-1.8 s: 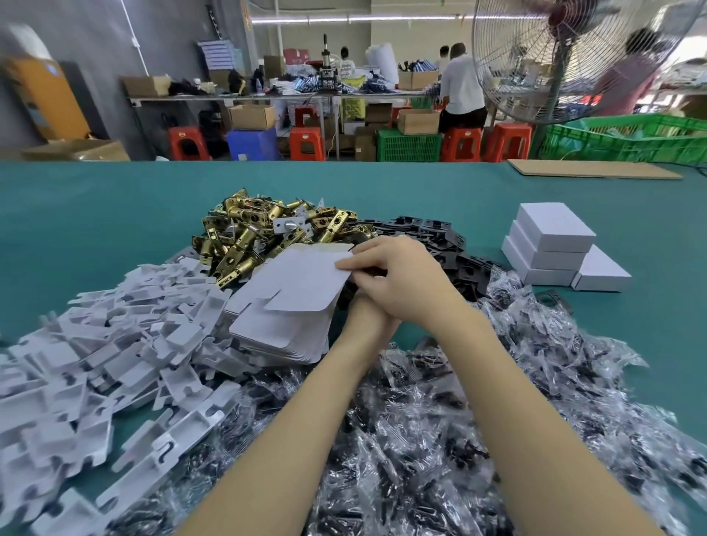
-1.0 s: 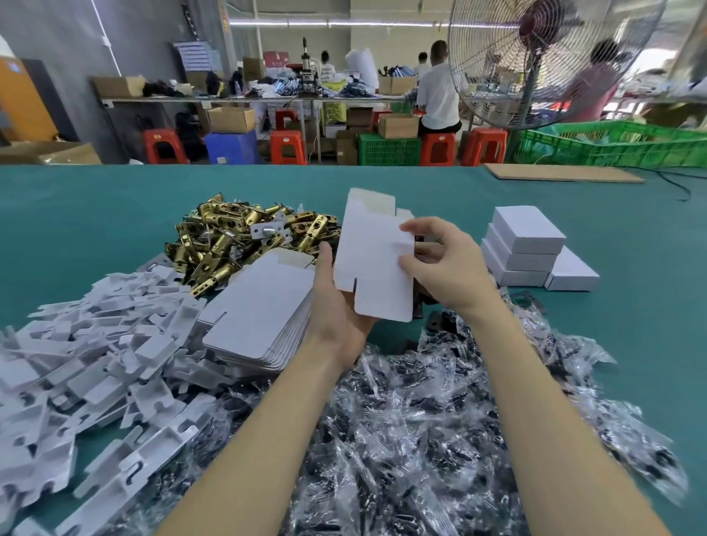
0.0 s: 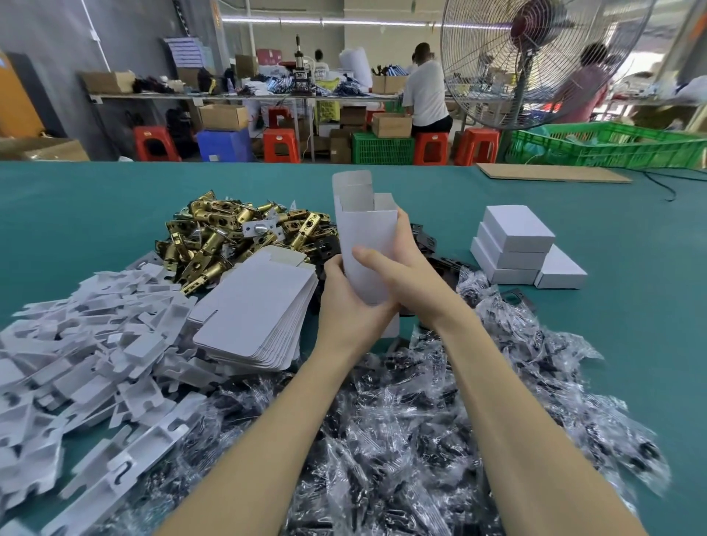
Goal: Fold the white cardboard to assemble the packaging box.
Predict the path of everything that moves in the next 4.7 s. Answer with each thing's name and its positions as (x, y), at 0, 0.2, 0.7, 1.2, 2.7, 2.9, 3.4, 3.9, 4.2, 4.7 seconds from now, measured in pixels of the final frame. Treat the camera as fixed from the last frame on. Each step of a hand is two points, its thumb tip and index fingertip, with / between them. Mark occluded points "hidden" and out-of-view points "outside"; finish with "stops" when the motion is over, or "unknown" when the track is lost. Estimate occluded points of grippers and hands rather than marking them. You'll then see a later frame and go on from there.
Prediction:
white cardboard packaging box: (368, 245) (366, 244) (366, 243) (388, 250) (389, 253) (384, 259) (392, 263) (391, 258) (389, 265) (387, 268)
left hand: (411, 290)/(354, 255) (407, 288)/(343, 250) (413, 293)/(340, 247) (415, 306)/(353, 245) (395, 246)/(378, 245) (370, 238)/(372, 230) (377, 247)/(373, 233) (376, 258)/(371, 239) (374, 249)/(352, 219) (362, 218)/(367, 224)
right hand: (357, 247)/(376, 203) (371, 242)/(387, 204) (365, 245)/(377, 210) (386, 238)/(409, 227) (397, 242)/(411, 206) (396, 248)/(407, 212) (408, 248)/(400, 225) (407, 237)/(417, 199) (406, 245)/(406, 221) (401, 247)/(405, 225)

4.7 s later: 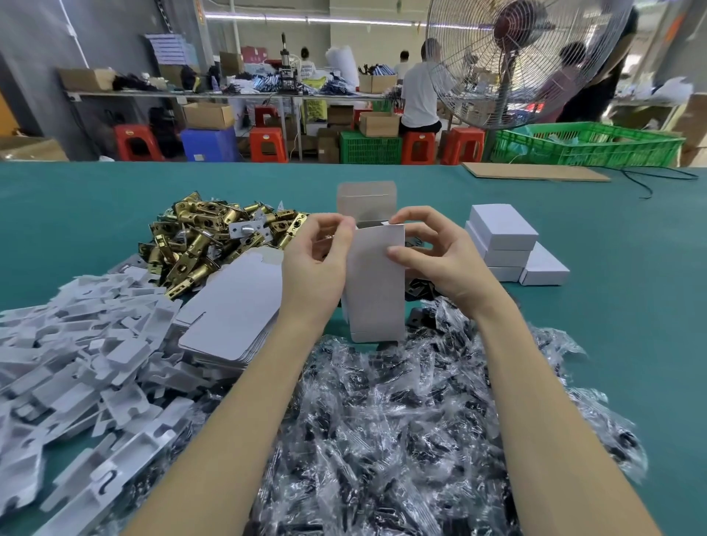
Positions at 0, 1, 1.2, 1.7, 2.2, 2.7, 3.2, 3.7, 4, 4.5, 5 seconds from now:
white cardboard packaging box: (374, 269) (369, 276) (369, 276) (384, 278) (383, 277) (389, 281) (387, 277) (389, 275) (388, 274) (378, 253) (377, 254)
left hand: (349, 219)/(353, 224) (354, 204)/(356, 206) (353, 219)/(360, 211) (356, 225)/(361, 219) (357, 225)/(362, 219) (374, 246)/(378, 222) (367, 232)/(372, 214) (369, 224)/(377, 213) (351, 216)/(366, 209) (343, 255)/(363, 264) (351, 249)/(363, 260)
right hand: (388, 247)/(392, 225) (383, 248)/(383, 223) (380, 249)/(382, 224) (384, 234)/(390, 214) (382, 216)/(371, 197) (391, 211)/(380, 223) (390, 202)/(382, 219) (398, 197)/(385, 215) (404, 194)/(378, 198) (384, 270)/(373, 246) (382, 272)/(376, 252)

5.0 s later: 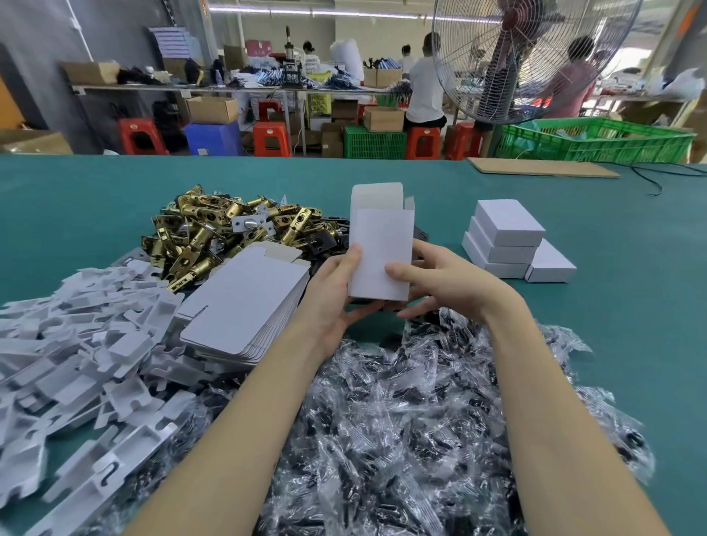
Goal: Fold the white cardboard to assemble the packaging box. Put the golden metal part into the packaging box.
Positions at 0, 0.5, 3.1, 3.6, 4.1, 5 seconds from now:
white cardboard packaging box: (381, 249) (365, 278) hidden hidden (367, 265) (386, 270)
golden metal latch: (250, 222) (250, 222) (242, 223) (245, 216) (324, 166) (407, 199)
left hand: (355, 243)/(367, 255) (343, 237)/(358, 239) unknown
right hand: (386, 267)/(380, 247) (383, 306)/(366, 273) (252, 235)/(249, 211) (245, 215)/(267, 225) (319, 126)/(346, 144) (410, 198)/(413, 189)

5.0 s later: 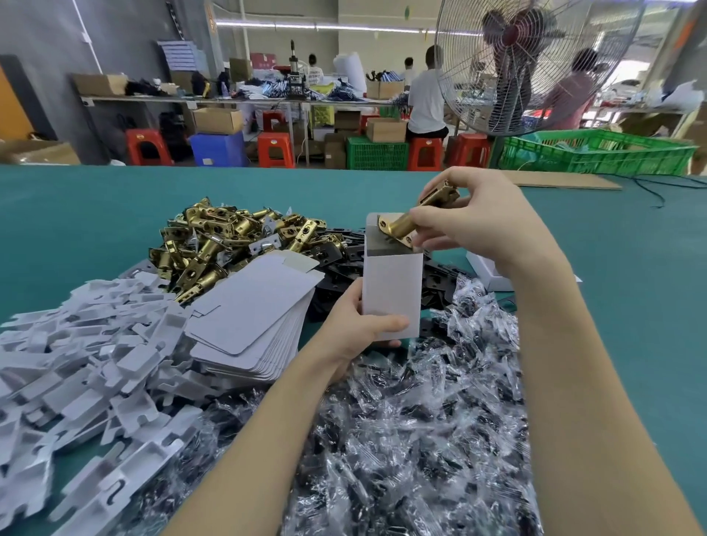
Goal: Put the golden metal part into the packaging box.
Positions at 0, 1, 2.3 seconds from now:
left hand: (408, 324)/(392, 284) (413, 334)/(404, 302) (404, 313)/(392, 284)
right hand: (418, 214)/(420, 205) (441, 182)/(446, 188) (416, 237)/(409, 244)

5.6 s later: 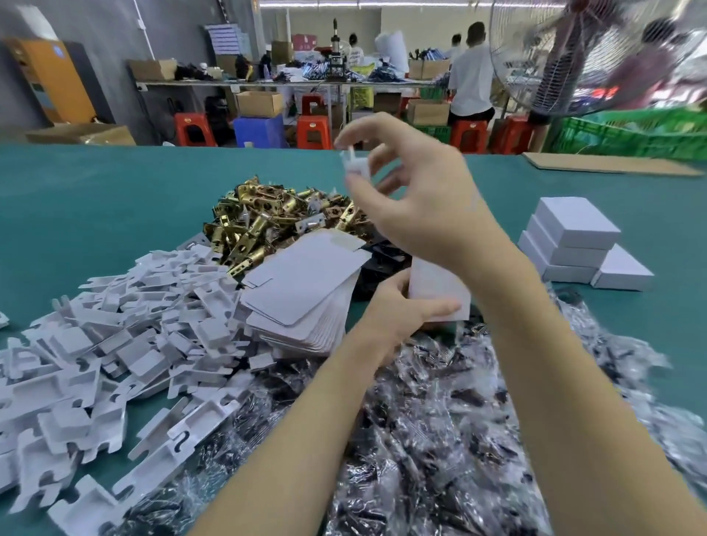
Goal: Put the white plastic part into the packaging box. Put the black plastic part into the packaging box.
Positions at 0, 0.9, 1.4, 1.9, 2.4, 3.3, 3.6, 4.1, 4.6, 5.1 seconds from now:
white cardboard packaging box: (440, 287) (461, 269) (463, 275) (438, 262) (430, 260) (440, 264) (445, 266) (450, 271) (451, 271) (439, 264)
white plastic part: (357, 166) (476, 212) hidden hidden hidden hidden hidden hidden hidden hidden
left hand: (450, 310)/(439, 284) (467, 316)/(458, 285) (468, 317)/(459, 287) (457, 300)/(436, 272) (450, 297)/(433, 274) (457, 301)/(443, 275) (460, 304)/(445, 275) (461, 307)/(448, 277) (459, 310)/(449, 279) (457, 302)/(439, 273)
right hand: (349, 169)/(341, 144) (488, 201)/(478, 189) (468, 227)/(455, 229) (507, 199)/(488, 193) (458, 286)/(454, 265) (477, 203)/(471, 205) (471, 206)/(464, 190) (479, 230)/(439, 232) (483, 243)/(465, 248) (484, 188)/(469, 189)

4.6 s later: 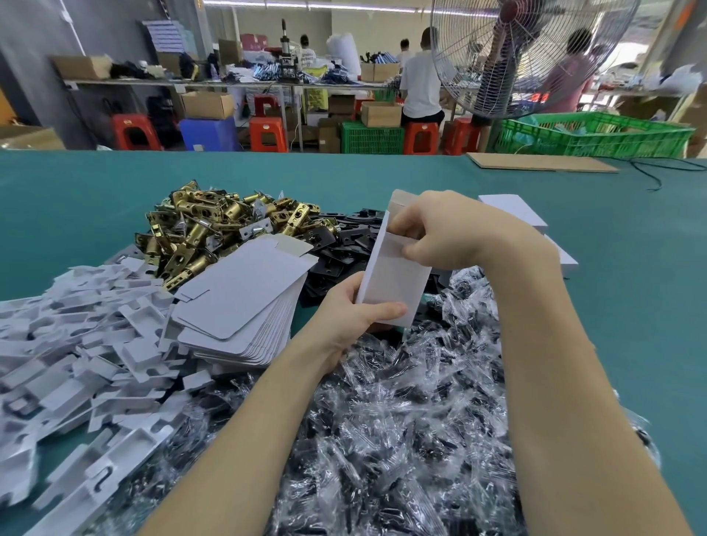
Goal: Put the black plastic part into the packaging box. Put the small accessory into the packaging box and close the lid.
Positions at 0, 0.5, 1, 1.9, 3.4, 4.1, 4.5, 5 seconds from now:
white cardboard packaging box: (395, 271) (385, 264) (386, 263) (388, 264) (388, 265) (393, 281) (387, 282) (379, 281)
left hand: (405, 308)/(395, 278) (402, 301)/(386, 273) (403, 298)/(386, 271) (404, 300)/(388, 272) (403, 307)/(392, 277) (355, 232)/(404, 270) (372, 237)/(404, 268) (363, 245)/(392, 274)
right hand: (422, 242)/(407, 247) (418, 188)/(405, 190) (445, 297)/(441, 295) (469, 206)/(468, 191) (437, 194)/(427, 196) (401, 248)/(378, 244) (392, 248)/(371, 240) (394, 225)/(381, 216)

